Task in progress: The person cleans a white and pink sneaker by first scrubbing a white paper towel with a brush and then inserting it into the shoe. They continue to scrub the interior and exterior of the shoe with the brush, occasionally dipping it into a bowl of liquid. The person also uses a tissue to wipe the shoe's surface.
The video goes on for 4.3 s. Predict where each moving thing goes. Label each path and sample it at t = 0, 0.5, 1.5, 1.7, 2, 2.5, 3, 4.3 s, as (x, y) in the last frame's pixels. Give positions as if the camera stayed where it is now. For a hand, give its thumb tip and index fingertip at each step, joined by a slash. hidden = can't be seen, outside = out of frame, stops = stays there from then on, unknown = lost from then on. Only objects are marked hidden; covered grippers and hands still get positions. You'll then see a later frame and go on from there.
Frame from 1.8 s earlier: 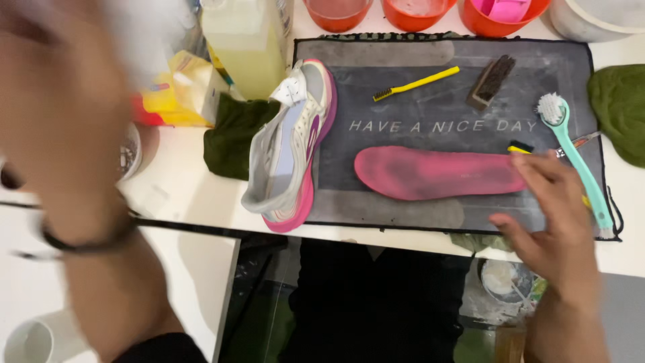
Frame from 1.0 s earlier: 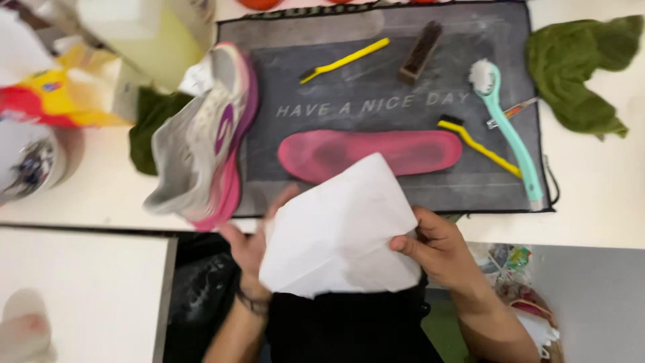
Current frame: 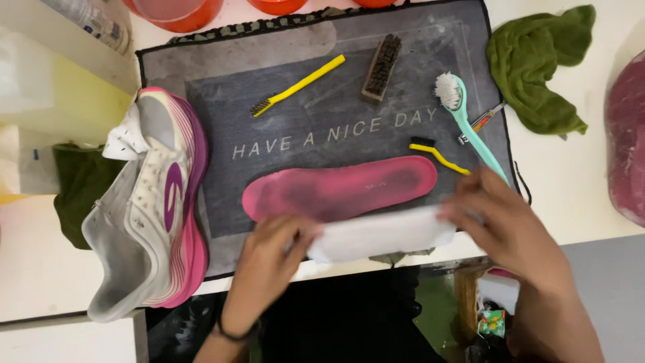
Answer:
white paper tissue: (381, 234) (368, 172) (378, 176) stops
white paper tissue: hidden hidden outside outside (156, 346) (299, 322) (325, 236) (305, 197)
left hand: (317, 241)/(319, 236) (385, 241)/(378, 187) outside unknown
right hand: (452, 223)/(435, 216) (380, 204)/(377, 163) (422, 226)/(426, 195) (421, 243)/(423, 217) (345, 312)/(330, 277) (349, 327)/(338, 310) (381, 239)/(389, 197) (394, 122)/(385, 107)

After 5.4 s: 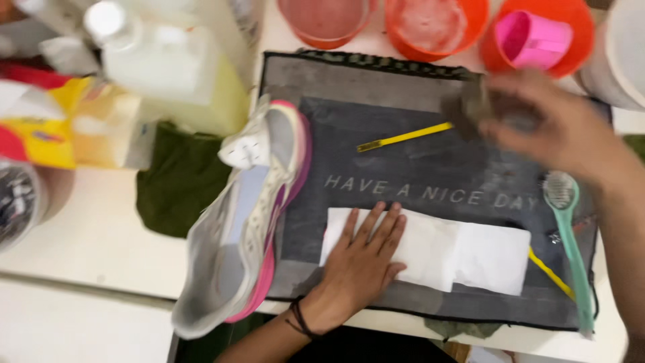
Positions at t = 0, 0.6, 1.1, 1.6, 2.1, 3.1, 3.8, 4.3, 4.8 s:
wooden block brush: (484, 109) (420, 7) outside (478, 56) (448, 245) (481, 266) (513, 239) (525, 242) (533, 265)
left hand: (406, 270)/(405, 222) (409, 273)/(403, 220) (410, 276)/(403, 221) (411, 280)/(411, 226) (413, 278)/(411, 226) (416, 285)/(411, 225) stops
right hand: (488, 137)/(485, 91) (436, 22)/outside (438, 20)/outside (496, 94)/(492, 72) (478, 270)/(441, 253) (494, 300)/(484, 279) (510, 264)/(518, 242) (521, 269)/(528, 247) (515, 288)/(529, 268)

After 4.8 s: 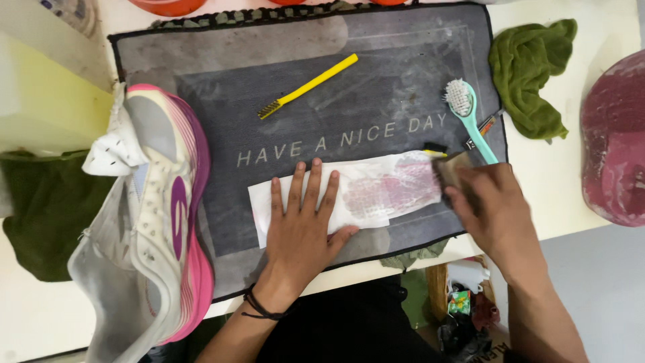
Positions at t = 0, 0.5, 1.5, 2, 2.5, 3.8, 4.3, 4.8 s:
wooden block brush: (456, 175) (375, 169) outside (284, 16) (300, 119) (267, 224) (296, 236) (347, 210)
left hand: (362, 233)/(337, 177) (362, 237)/(327, 177) (322, 223)/(291, 177) (316, 219)/(289, 176) (308, 241)/(271, 197) (296, 281)/(275, 253) (296, 279)/(275, 251) (297, 276)/(279, 248)
right hand: (447, 203)/(453, 180) (399, 194)/(374, 185) outside unknown

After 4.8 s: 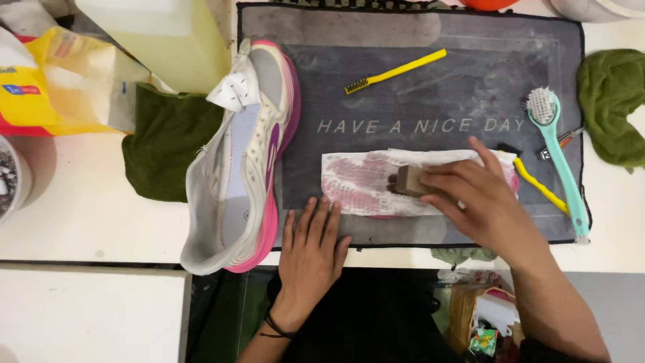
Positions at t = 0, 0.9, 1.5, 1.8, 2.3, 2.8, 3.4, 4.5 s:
pink insole: (388, 184) (388, 184) (388, 184) (388, 184) (388, 184) (388, 184) (388, 184) (420, 177)
white paper tissue: (466, 161) (466, 161) (466, 161) (466, 161) (466, 161) (466, 161) (466, 161) (440, 171)
wooden block brush: (415, 182) (341, 173) (356, 168) (354, 139) (335, 183) (398, 207) (431, 151) (529, 101)
left hand: (350, 241)/(339, 210) (350, 240)/(340, 211) (350, 240)/(338, 211) (350, 241)/(340, 211) (350, 242)/(338, 210) (352, 246)/(341, 209) (395, 219)/(368, 164) (210, 206)/(165, 156)
right hand: (419, 207)/(420, 190) (366, 199)/(331, 176) (370, 192)/(351, 175) (367, 171)/(345, 156) (357, 207)/(330, 190) (421, 220)/(391, 214) (443, 178)/(426, 156) (443, 204)/(436, 131)

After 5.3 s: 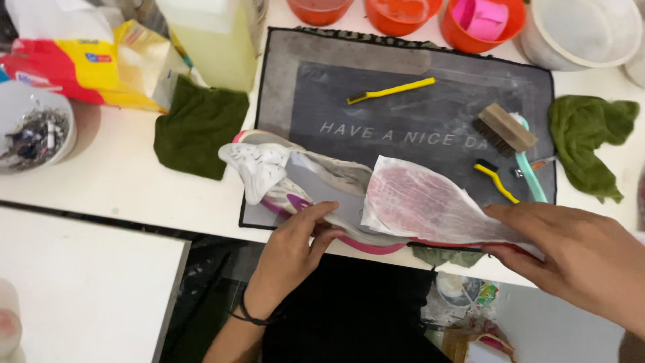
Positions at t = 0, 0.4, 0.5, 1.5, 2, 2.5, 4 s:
white and pink sneaker: (317, 194) (304, 187) (301, 194) (292, 183) (296, 182) (297, 180) (332, 189)
pink insole: (459, 214) (400, 219) (365, 215) (311, 184) (334, 195) (334, 195) (372, 150)
white paper tissue: (484, 224) (574, 265) (515, 258) hidden hidden (367, 210) (402, 148)
white paper tissue: (415, 200) (368, 209) (338, 205) (305, 181) (319, 191) (316, 186) (344, 154)
left hand: (340, 239)/(336, 215) (320, 236)/(328, 241) (323, 239)/(327, 243) (318, 220)/(326, 221) (316, 215)/(327, 220) (316, 216)/(326, 221) (356, 205)/(351, 189)
right hand: (499, 258)/(490, 218) (435, 256)/(430, 240) (399, 237)/(394, 234) (342, 205)/(308, 176) (394, 227)/(364, 228) (404, 233)/(401, 237) (491, 266)/(462, 251)

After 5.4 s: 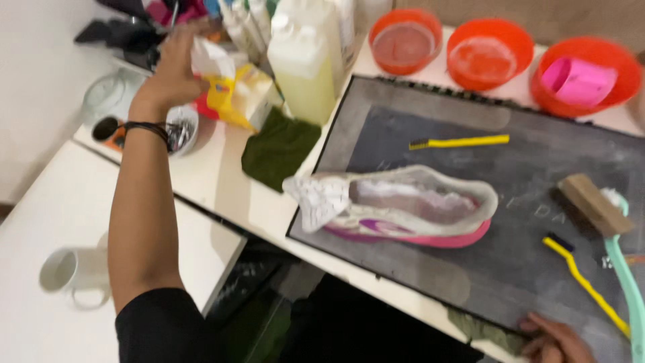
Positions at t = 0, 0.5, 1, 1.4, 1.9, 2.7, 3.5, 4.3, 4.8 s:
white and pink sneaker: (393, 207) (393, 207) (393, 207) (393, 207) (393, 207) (393, 207) (392, 191) (349, 183) (356, 181)
pink insole: (413, 202) (413, 202) (413, 202) (413, 202) (413, 202) (413, 202) (422, 200) (356, 171) (363, 169)
white paper tissue: (443, 204) (443, 204) (443, 204) (443, 204) (443, 204) (443, 204) (446, 200) (369, 152) (375, 150)
white paper tissue: (386, 195) (386, 195) (386, 195) (386, 195) (386, 195) (386, 195) (401, 196) (347, 183) (355, 180)
white paper tissue: (215, 57) (193, 45) (118, 19) (340, 275) (383, 235) (426, 212) (389, 230) (378, 195) (383, 197)
wooden block brush: (592, 206) (592, 206) (592, 206) (592, 206) (592, 206) (592, 206) (592, 206) (584, 200) (540, 69)
left hand: (206, 85)/(214, 26) (175, 16)/(182, 13) outside (371, 339)/(383, 325) (349, 206)/(354, 195) (396, 215)/(400, 207) (381, 231)/(380, 222) (366, 227)/(351, 214) (372, 236)/(357, 200)

